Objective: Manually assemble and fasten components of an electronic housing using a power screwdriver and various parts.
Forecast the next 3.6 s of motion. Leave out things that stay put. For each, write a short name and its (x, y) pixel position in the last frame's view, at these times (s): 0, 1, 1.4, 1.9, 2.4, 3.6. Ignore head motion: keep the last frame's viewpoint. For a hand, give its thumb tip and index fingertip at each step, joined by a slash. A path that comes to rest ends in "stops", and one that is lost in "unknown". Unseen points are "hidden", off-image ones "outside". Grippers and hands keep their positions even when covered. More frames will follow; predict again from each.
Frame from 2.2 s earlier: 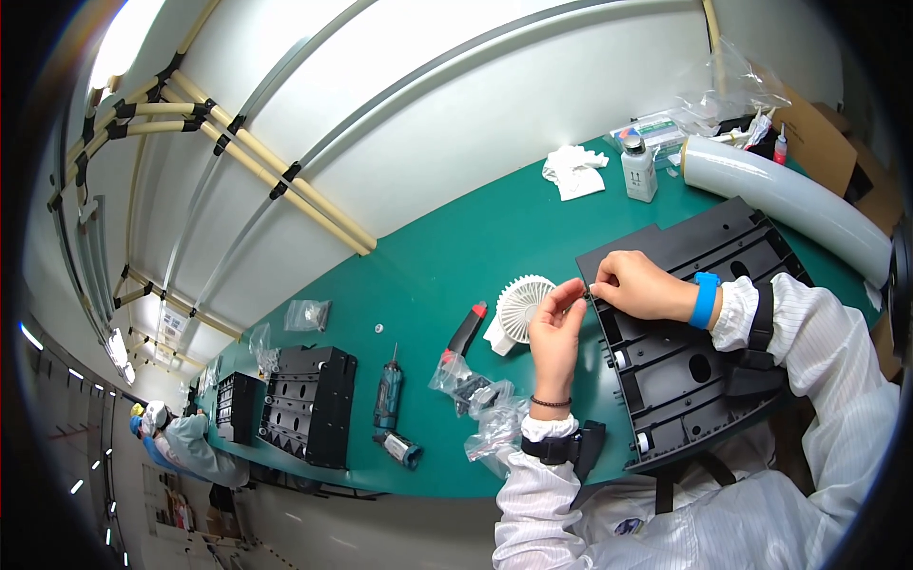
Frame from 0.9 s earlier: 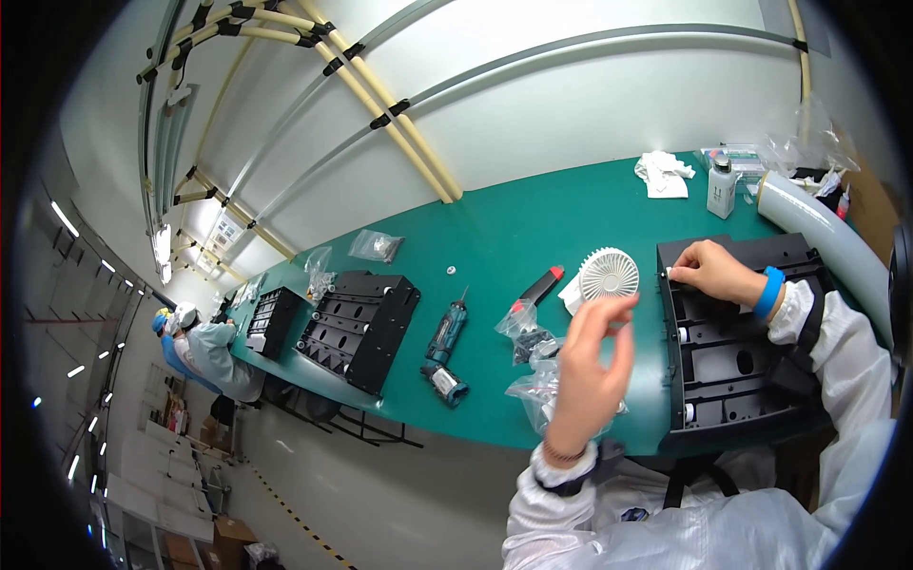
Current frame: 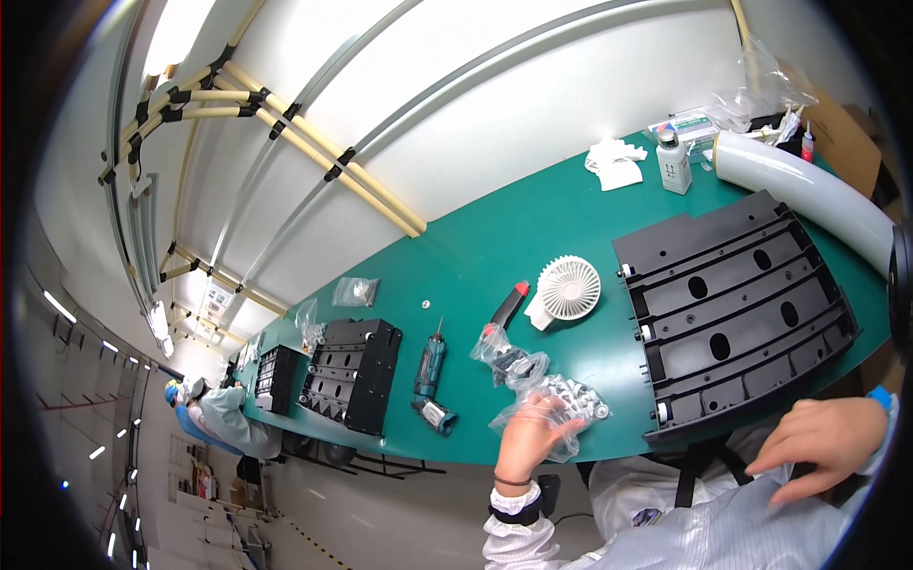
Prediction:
small white roller: hidden (545, 437) (677, 461) (715, 411) (715, 403) (717, 398)
left hand: (578, 423)/(562, 406) (545, 442)/(537, 432) (664, 472)/(660, 437) (526, 376)/(526, 370) (527, 375)/(523, 370) (564, 319)/(564, 314)
right hand: (770, 507)/(756, 471) (741, 523)/(714, 506) (680, 480)/(676, 456) (711, 425)/(716, 406) (713, 417)/(715, 398) (714, 393)/(719, 381)

